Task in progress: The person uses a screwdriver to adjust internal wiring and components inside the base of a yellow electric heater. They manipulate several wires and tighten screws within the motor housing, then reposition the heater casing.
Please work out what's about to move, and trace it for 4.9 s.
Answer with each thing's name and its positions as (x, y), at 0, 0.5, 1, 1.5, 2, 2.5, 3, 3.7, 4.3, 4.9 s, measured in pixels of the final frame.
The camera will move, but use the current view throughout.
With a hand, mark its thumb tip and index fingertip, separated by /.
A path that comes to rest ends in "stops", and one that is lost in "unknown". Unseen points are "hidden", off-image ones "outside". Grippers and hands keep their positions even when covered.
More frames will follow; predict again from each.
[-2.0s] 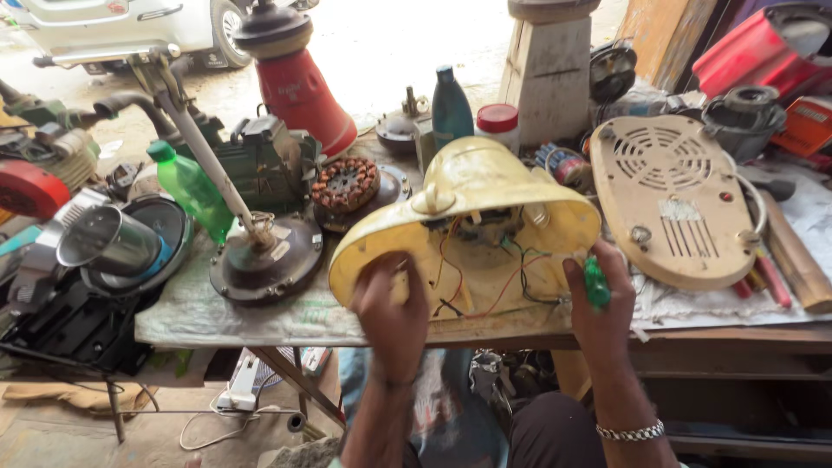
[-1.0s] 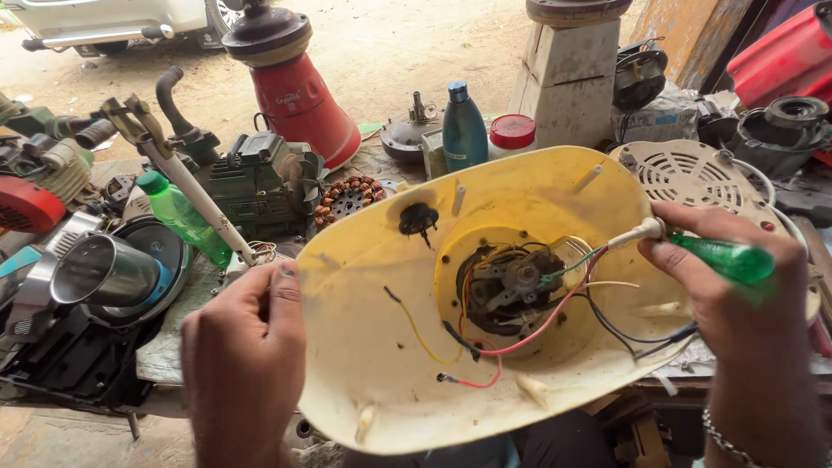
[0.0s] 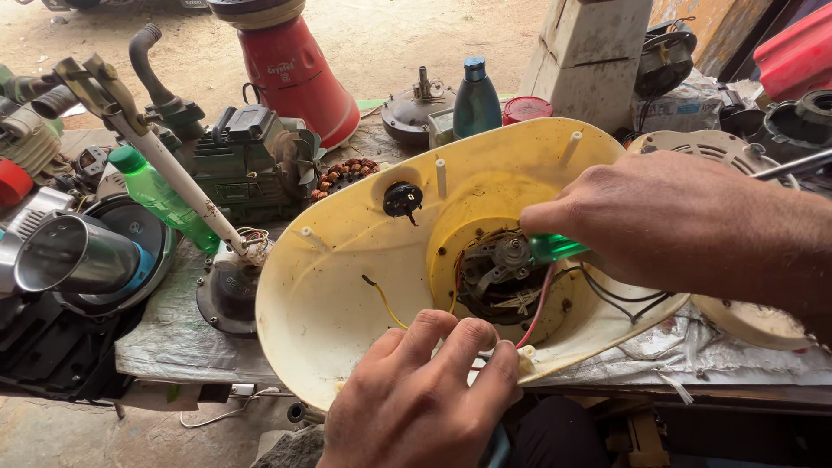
yellow plastic appliance housing with motor: (468, 260) (499, 271) (502, 259) (517, 250) (501, 246) (484, 243) (478, 246) (464, 255) (482, 249) (486, 248)
green-handled screwdriver: (572, 244) (748, 75) (676, 225) (621, 227) (571, 241) (569, 256) (557, 259) (547, 263) (558, 231) (560, 244)
power cord with red, green and grey wires: (614, 209) (636, 226) (617, 219) (602, 183) (569, 176) (576, 193) (570, 198) (560, 203) (556, 172) (567, 192)
left hand: (493, 380)/(505, 343) (516, 406)/(507, 391) (554, 420)/(521, 377) (561, 388)/(537, 363) (549, 373)/(523, 354) (539, 376)/(512, 354) (528, 373)/(507, 359) (513, 383)/(492, 371) (518, 375)/(497, 364) (535, 384)/(511, 361)
right hand: (592, 235)/(553, 226) (648, 75)/(655, 76) (643, 250)/(611, 209) (631, 248)/(619, 238) (567, 263)/(574, 233) (593, 246)/(583, 238) (582, 248)/(572, 238) (558, 266)/(560, 250) (562, 254)/(583, 247) (569, 279)/(590, 242)

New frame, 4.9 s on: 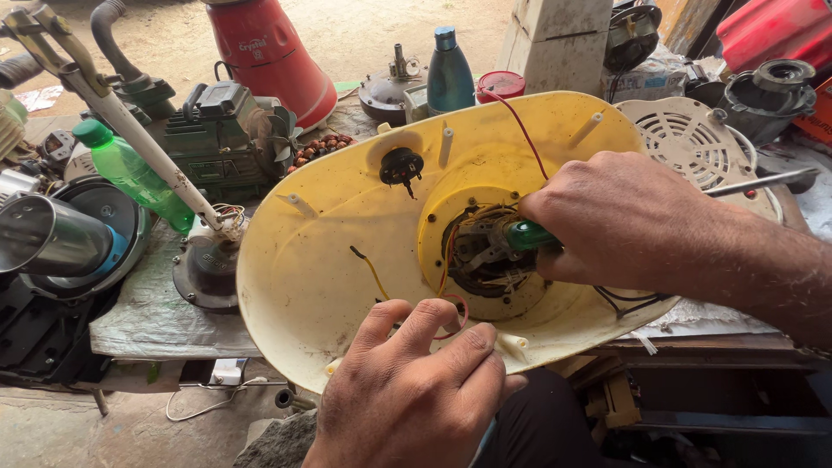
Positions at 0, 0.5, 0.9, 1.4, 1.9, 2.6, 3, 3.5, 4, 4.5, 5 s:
yellow plastic appliance housing with motor: (455, 238) (466, 242) (467, 246) (473, 233) (450, 233) (448, 240) (457, 238) (453, 237) (453, 237) (449, 240) (440, 241)
green-handled screwdriver: (537, 234) (543, 229) (549, 220) (564, 192) (544, 229) (532, 202) (559, 226) (548, 226) (555, 228) (541, 247) (542, 237)
power cord with red, green and grey wires: (545, 177) (557, 166) (554, 162) (573, 133) (549, 182) (535, 159) (545, 172) (542, 173) (544, 172) (540, 178) (544, 184)
left hand: (507, 389)/(482, 364) (498, 391)/(476, 381) (488, 388)/(473, 385) (491, 374)/(480, 368) (517, 378)/(486, 361) (497, 385)/(480, 367) (499, 375)/(484, 367) (504, 377)/(482, 362) (495, 381)/(481, 368) (485, 383)/(476, 370) (508, 378)/(481, 359)
right hand: (546, 273)/(568, 232) (544, 251)/(569, 246) (555, 239)/(555, 231) (574, 222)/(569, 212) (550, 257)/(546, 220) (531, 220)/(549, 207) (571, 235)/(547, 226) (559, 242)/(547, 226) (546, 248)/(549, 216) (550, 269)/(555, 235) (534, 257)/(543, 234)

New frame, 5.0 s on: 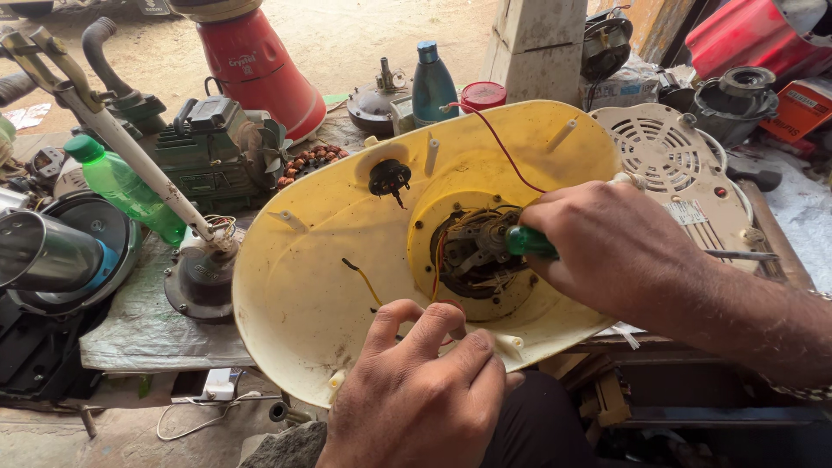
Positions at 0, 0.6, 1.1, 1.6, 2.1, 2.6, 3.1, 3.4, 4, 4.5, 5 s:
yellow plastic appliance housing with motor: (435, 247) (459, 205) (460, 218) stops
green-handled screwdriver: (536, 242) (552, 208) (570, 207) (570, 204) (565, 211) (568, 205) (567, 206) (566, 208) (567, 219) (569, 232) (562, 241)
power cord with red, green and grey wires: (536, 190) (542, 148) (548, 161) (551, 156) (546, 161) (554, 155) (546, 160) (549, 160) (546, 170) (541, 182) (531, 166)
left hand: (508, 384)/(480, 365) (503, 324)/(441, 338) (506, 212)/(514, 215) (517, 231)/(504, 218) (501, 217)/(504, 216) (496, 240)/(496, 226) (500, 236)/(506, 232) (527, 237)/(516, 220) (500, 222)/(511, 220) (525, 229)/(505, 222) (528, 245)/(511, 222)
right hand: (529, 262)/(537, 239) (572, 206)/(554, 193) (569, 219)/(559, 200) (577, 224)/(565, 199) (557, 224)/(553, 201) (567, 218)/(564, 199) (557, 218)/(562, 202) (568, 223)/(565, 200) (572, 234)/(551, 200) (551, 241)/(546, 224) (542, 247)/(540, 230)

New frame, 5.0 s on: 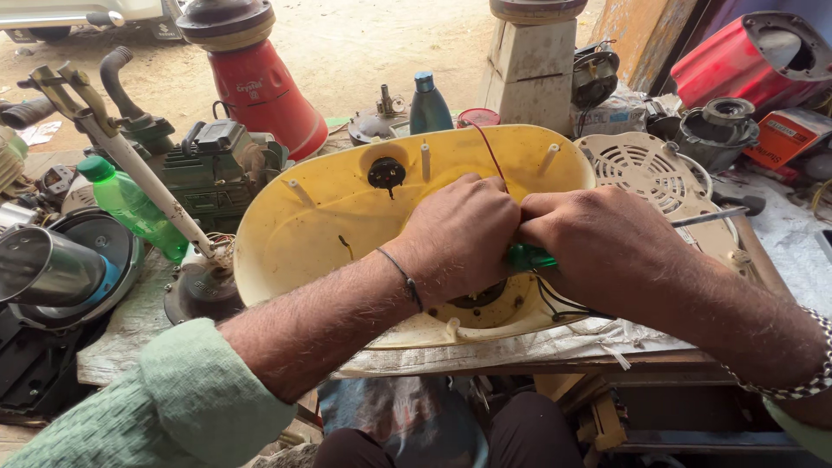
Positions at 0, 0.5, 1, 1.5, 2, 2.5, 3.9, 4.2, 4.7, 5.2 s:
green-handled screwdriver: (536, 256) (535, 243) (533, 255) (531, 256) (535, 241) (615, 168) (565, 204) (557, 221) (626, 185) (584, 213)
power cord with red, green and grey wires: (506, 187) (507, 179) (520, 209) (518, 207) (517, 196) (547, 197) (525, 195) (522, 200) (557, 189) (543, 211)
left hand: (507, 261)/(491, 239) (501, 250)/(505, 226) (498, 255)/(495, 238) (498, 248)/(481, 240) (498, 254)/(491, 240) (499, 247)/(499, 225) (499, 235)/(514, 221) (502, 236)/(501, 216) (543, 188)/(506, 189) (573, 238)/(561, 256)
right hand: (517, 262)/(516, 246) (519, 255)/(521, 235) (529, 261)/(528, 243) (528, 264)/(522, 242) (532, 247)/(529, 233) (544, 188)/(539, 175) (530, 228)/(546, 211) (542, 234)/(539, 214) (571, 186)/(574, 188) (575, 240)/(570, 212)

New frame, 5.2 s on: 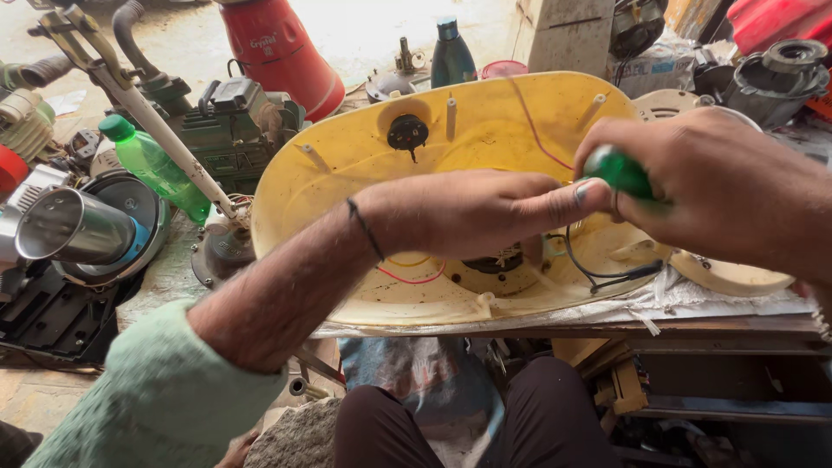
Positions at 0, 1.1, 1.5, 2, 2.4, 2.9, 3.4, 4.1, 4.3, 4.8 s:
yellow plastic appliance housing with motor: (462, 202) (462, 202) (462, 202) (462, 202) (462, 202) (462, 202) (438, 206) (442, 232) (444, 237) (449, 254)
green-handled screwdriver: (621, 174) (691, 147) (684, 144) (679, 219) (665, 240) (732, 253) (717, 232) (651, 209) (654, 201) (746, 203)
power cord with red, green and grey wires: (573, 172) (622, 146) (606, 146) (568, 168) (568, 168) (568, 168) (568, 168) (579, 201) (590, 196) (679, 153)
left hand: (609, 201)/(591, 223) (587, 351)/(589, 271) (540, 243)/(534, 236) (540, 247)/(552, 228) (555, 260)/(551, 248) (571, 337)/(519, 298) (550, 324)/(487, 302) (543, 360)/(550, 331) (553, 354)/(560, 325) (562, 360)/(569, 330)
right hand: (609, 205)/(605, 173) (676, 69)/(647, 104) (647, 77)/(652, 75) (609, 232)/(595, 201) (592, 288)/(580, 236) (640, 303)/(703, 293) (681, 226)/(681, 252) (599, 214)/(594, 188) (593, 201)/(603, 176) (743, 109)/(762, 94)

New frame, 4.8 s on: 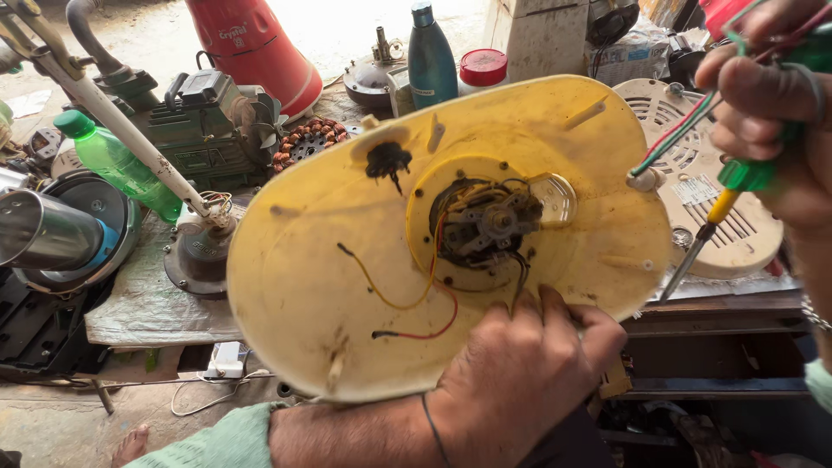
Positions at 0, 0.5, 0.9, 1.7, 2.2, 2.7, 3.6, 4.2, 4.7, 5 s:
yellow plastic appliance housing with motor: (450, 237) (466, 260) (478, 246) (484, 254) (483, 259) (461, 243) (455, 222) (456, 216) (447, 210) (446, 211)
green-handled screwdriver: (746, 175) (701, 243) (703, 212) outside (661, 366) (584, 255) (579, 181) (554, 160) (542, 136) (539, 145)
power cord with red, green and grey wires: (689, 120) (655, 272) (633, 264) (558, 254) stops
left hand: (566, 344)/(572, 313) (546, 346)/(544, 325) (528, 314)/(530, 299) (622, 336)/(635, 300) (593, 438)/(593, 427) (506, 169)/(507, 175) (503, 134)/(496, 123) (500, 122)/(492, 109) (492, 112)/(482, 99) (491, 113)/(478, 108)
right hand: (743, 79)/(761, 62) (747, 204)/(734, 172) (653, 225)/(668, 223) outside (677, 391)/(730, 404) (578, 270)/(611, 271) (577, 192)/(617, 193) (588, 171)/(593, 159) (588, 151)/(584, 140) (588, 137)/(586, 119)

